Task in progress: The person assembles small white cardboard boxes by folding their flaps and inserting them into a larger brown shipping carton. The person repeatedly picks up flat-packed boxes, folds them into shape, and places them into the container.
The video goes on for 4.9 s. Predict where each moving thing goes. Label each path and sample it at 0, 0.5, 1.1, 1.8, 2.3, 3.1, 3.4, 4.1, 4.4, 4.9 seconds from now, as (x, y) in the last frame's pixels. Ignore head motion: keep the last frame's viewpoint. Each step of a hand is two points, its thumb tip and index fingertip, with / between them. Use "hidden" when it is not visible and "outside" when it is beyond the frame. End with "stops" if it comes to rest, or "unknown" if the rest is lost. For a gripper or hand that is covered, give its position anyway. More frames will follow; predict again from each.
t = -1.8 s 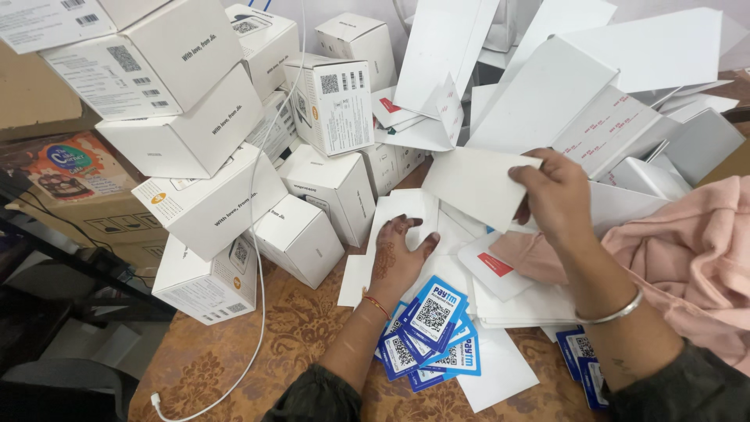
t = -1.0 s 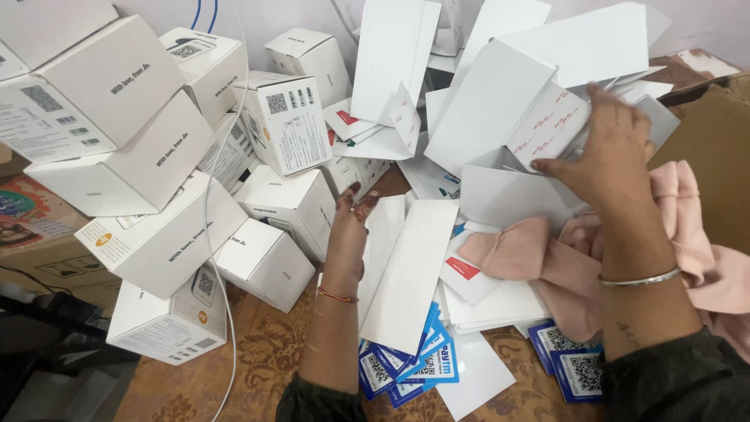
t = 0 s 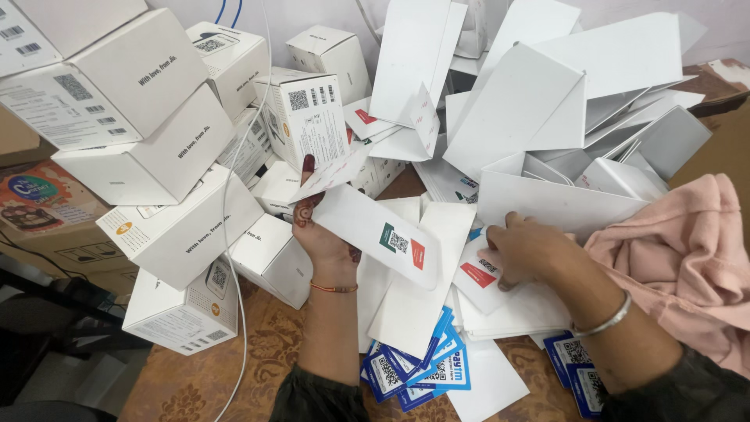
pink cloth: (668, 258) (663, 261) (664, 264) (680, 267) (683, 268) (664, 257) (663, 267) (675, 270) (677, 272) (682, 273)
white folded card with QR code: (363, 223) (428, 264) (419, 250) (413, 200) (456, 183) (433, 198) (465, 183) (449, 204) (481, 194) (400, 184)
left hand: (311, 190)/(311, 157) (377, 196)/(410, 185) (362, 196)/(400, 175) (323, 176)/(341, 168) (403, 187)/(404, 176) (378, 182)/(408, 184) (384, 183)/(416, 180) (394, 184)/(427, 180) (395, 188)/(423, 184) (399, 192)/(352, 149)
right hand: (500, 284)/(486, 238) (412, 250)/(402, 219) (423, 241)/(407, 196) (475, 203)/(483, 183) (522, 153)/(549, 150) (459, 189)/(461, 144) (423, 245)/(410, 185) (454, 205)/(462, 156) (414, 259)/(431, 185) (452, 207)/(457, 177)

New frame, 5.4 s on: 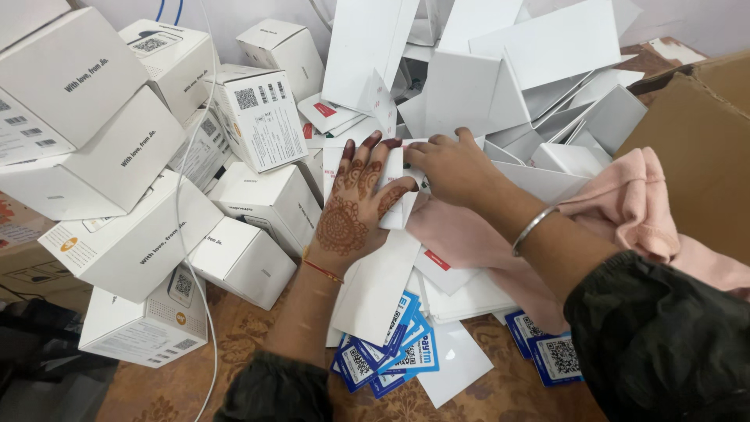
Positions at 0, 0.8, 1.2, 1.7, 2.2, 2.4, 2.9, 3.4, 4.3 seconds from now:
white folded card with QR code: (387, 178) (646, 123) outside outside outside outside outside hidden hidden
left hand: (393, 203)/(413, 181) (546, 114)/(551, 121) outside outside outside outside (628, 106)/(642, 77) (363, 237)/(358, 224) (356, 237)/(353, 223)
right hand: (427, 186)/(407, 156) outside outside outside outside outside (633, 165)/(638, 132) (353, 202)/(374, 163) (465, 56)/(464, 39)

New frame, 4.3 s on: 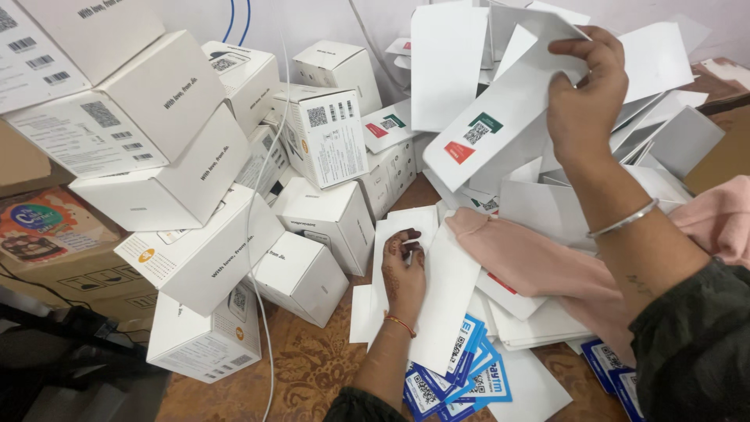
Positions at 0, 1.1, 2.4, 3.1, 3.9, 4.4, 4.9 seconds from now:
pink cloth: (586, 264) (661, 265) (681, 267) outside outside outside outside
white folded card with QR code: (504, 111) (452, 264) (448, 257) (459, 270) (470, 278) (418, 209) (490, 197)
left hand: (417, 251)/(414, 236) (409, 238)/(401, 241) (410, 240)/(405, 245) (403, 241)/(389, 240) (474, 215)/(486, 220) (423, 215)/(425, 202) (413, 212)/(474, 191)
right hand: (552, 73)/(554, 57) (458, 243)/(447, 217) (449, 337)/(423, 297) (542, 293)/(517, 262) (509, 217)/(485, 201) (538, 201)/(521, 174) (505, 283)/(459, 213)

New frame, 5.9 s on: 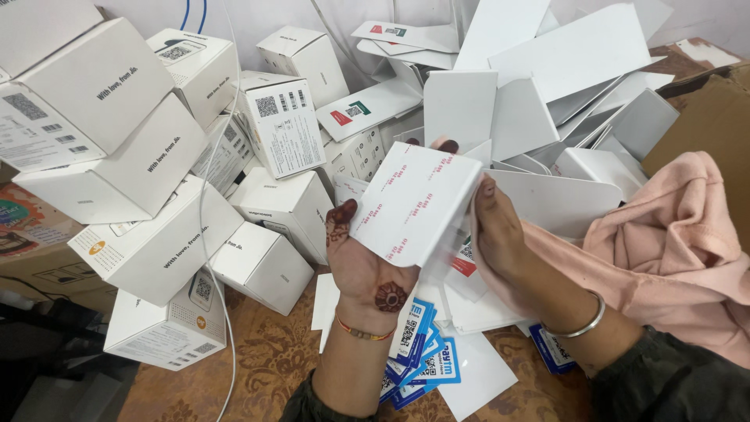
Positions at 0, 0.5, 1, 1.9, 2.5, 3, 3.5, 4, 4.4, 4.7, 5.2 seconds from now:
pink cloth: (668, 246) (667, 245) (659, 253) (656, 257) (663, 244) (684, 277) stops
white folded card with QR code: (422, 205) (432, 221) (356, 199) (446, 198) (325, 217) (379, 275) (510, 209) outside outside outside outside
left hand: (347, 199)/(407, 154) (378, 213)/(420, 173) (274, 208)/(309, 135) (363, 205)/(422, 171) (208, 214)/(229, 206) (284, 205)/(297, 247) (432, 144)/(443, 147) outside outside outside outside
right hand: (486, 181)/(443, 167) (481, 174)/(476, 149) (409, 265)/(391, 213) (410, 308)/(389, 216) (414, 246)/(410, 213) (602, 379)/(454, 289) (717, 283)/(632, 191) outside outside outside outside

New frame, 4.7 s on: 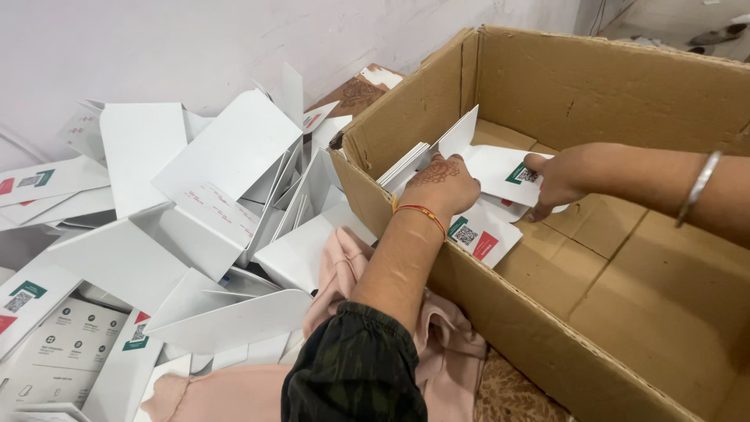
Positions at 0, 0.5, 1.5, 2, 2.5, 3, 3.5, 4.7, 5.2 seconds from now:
pink cloth: (434, 340) (434, 340) (434, 340) (434, 340) (434, 340) (434, 340) (434, 340) (381, 316) (363, 350)
white folded card with QR code: (492, 170) (497, 199) hidden hidden hidden hidden hidden hidden hidden
white folded card with QR code: (117, 369) (117, 369) (82, 410) (114, 374) (86, 379) (103, 330) (54, 354) outside outside
left hand: (467, 180)/(452, 161) (473, 131)/(464, 108) outside outside outside outside outside outside outside
right hand: (532, 223)/(532, 170) (528, 226)/(500, 181) outside/(142, 408) (116, 407)/(124, 391) (81, 398)/(87, 389) (92, 348)/(97, 337) (44, 407)/(43, 393) (169, 394)/(179, 376) outside/(119, 420)

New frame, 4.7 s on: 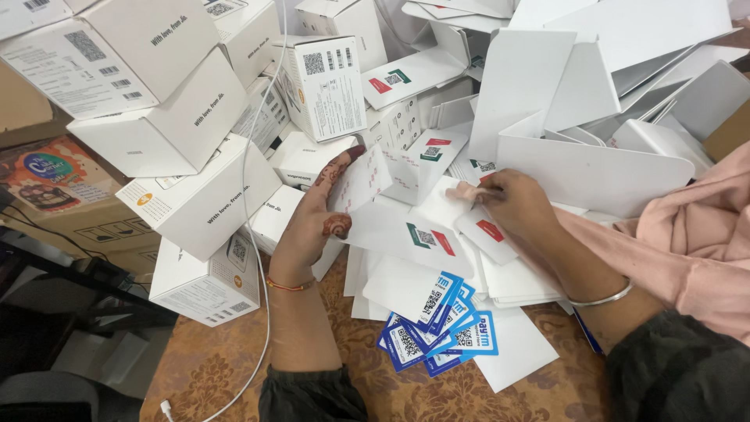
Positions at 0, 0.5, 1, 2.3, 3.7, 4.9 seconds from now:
pink cloth: (691, 246) (668, 252) (694, 249) (718, 236) outside hidden
white folded card with QR code: (387, 217) (385, 226) (462, 225) (476, 227) (468, 189) (484, 185)
left hand: (339, 221)/(352, 159) (333, 243)/(345, 161) (431, 243)/(428, 174) (459, 237)/(444, 186) (467, 207)/(470, 189) (435, 168)/(481, 137)
right hand: (477, 193)/(483, 187) (478, 188)/(473, 179) (485, 193)/(479, 178) (483, 346)/(442, 272) (522, 149)/(512, 133) (503, 249)/(465, 161)

